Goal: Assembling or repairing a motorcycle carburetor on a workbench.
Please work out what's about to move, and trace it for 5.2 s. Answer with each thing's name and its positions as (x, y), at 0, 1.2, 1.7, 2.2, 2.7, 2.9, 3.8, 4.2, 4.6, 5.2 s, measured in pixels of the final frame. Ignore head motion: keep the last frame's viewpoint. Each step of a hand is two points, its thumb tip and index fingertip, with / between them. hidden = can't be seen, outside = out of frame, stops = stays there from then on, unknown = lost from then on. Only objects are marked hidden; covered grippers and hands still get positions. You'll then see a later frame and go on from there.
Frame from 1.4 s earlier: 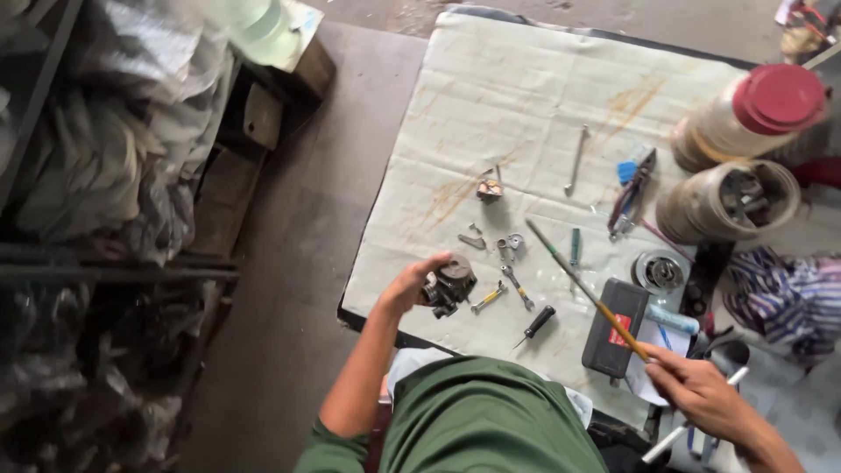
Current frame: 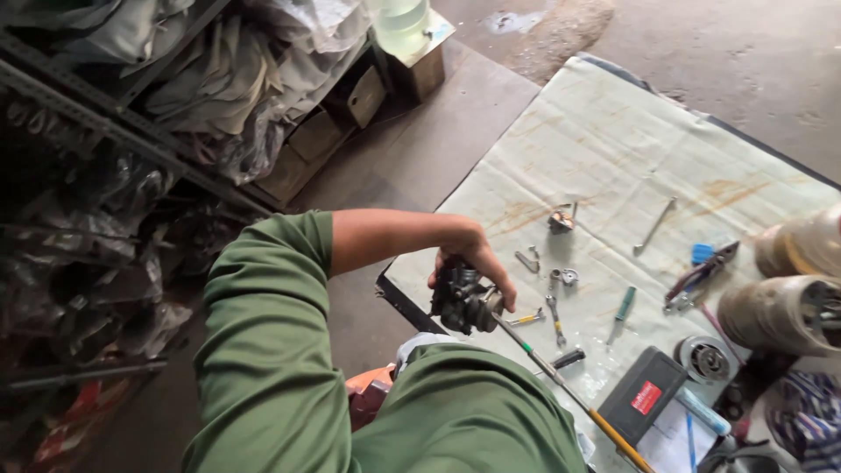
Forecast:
dark metal carburetor body: (461, 297) (457, 305) (456, 308) (452, 361) (450, 360) (459, 330) (496, 217) (502, 218) (511, 208) (512, 206)
long T-handle screwdriver with orange sleeve: (594, 415) (585, 417) (592, 436) (599, 454) (598, 447) (623, 394) (581, 236) (574, 243) (592, 230) (602, 213)
round metal carburetor top cap: (489, 310) (485, 319) (481, 324) (479, 371) (477, 368) (482, 339) (513, 228) (517, 230) (525, 221) (528, 217)
left hand: (509, 311)/(457, 301) (503, 323)/(452, 304) (502, 329)/(453, 311) (499, 371)/(463, 365) (497, 369)/(464, 367) (506, 340)/(478, 336) (527, 225)/(506, 213) (531, 224)/(513, 212) (540, 218)/(514, 207) (543, 212)/(516, 201)
right hand: (659, 443)/(643, 442) (737, 467)/(719, 460) unknown

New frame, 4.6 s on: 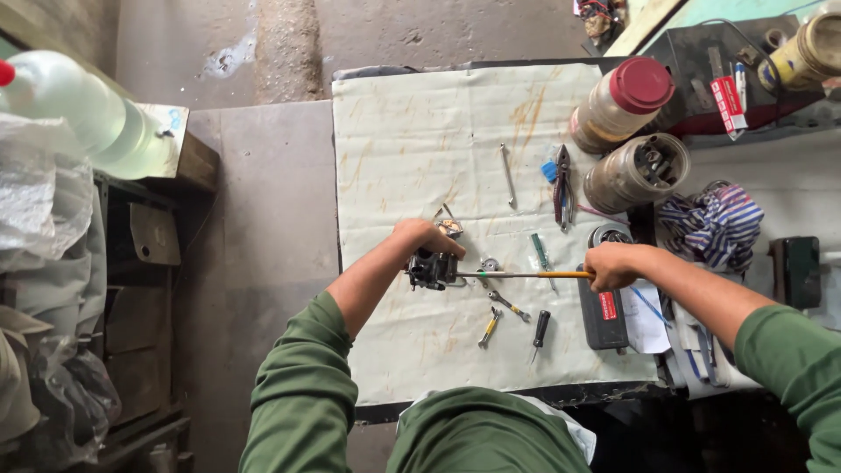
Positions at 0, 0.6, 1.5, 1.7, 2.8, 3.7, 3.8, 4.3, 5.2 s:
dark metal carburetor body: (430, 268) (427, 263) (431, 263) (433, 263) (464, 271) (464, 323) (466, 323) (460, 323) (478, 318)
long T-handle screwdriver with orange sleeve: (545, 275) (538, 255) (541, 255) (544, 257) (580, 332) (587, 310) stops
round metal carburetor top cap: (451, 268) (447, 261) (451, 262) (453, 262) (477, 274) (462, 300) (466, 299) (462, 307) (486, 310)
left hand: (463, 260)/(428, 260) (457, 249)/(422, 252) (460, 251)/(424, 254) (463, 251)/(426, 254) (480, 285)/(475, 258) (448, 295)/(460, 306) (452, 296)/(461, 304) (456, 306)/(437, 303) (473, 308)/(465, 289)
right hand: (600, 292)/(599, 285) (578, 284)/(582, 276) (582, 283)/(577, 279) (584, 282)/(577, 276) (572, 359)/(577, 350) (542, 314)/(545, 306) (494, 310)/(492, 304) (486, 317)/(488, 313) (482, 337)/(494, 289)

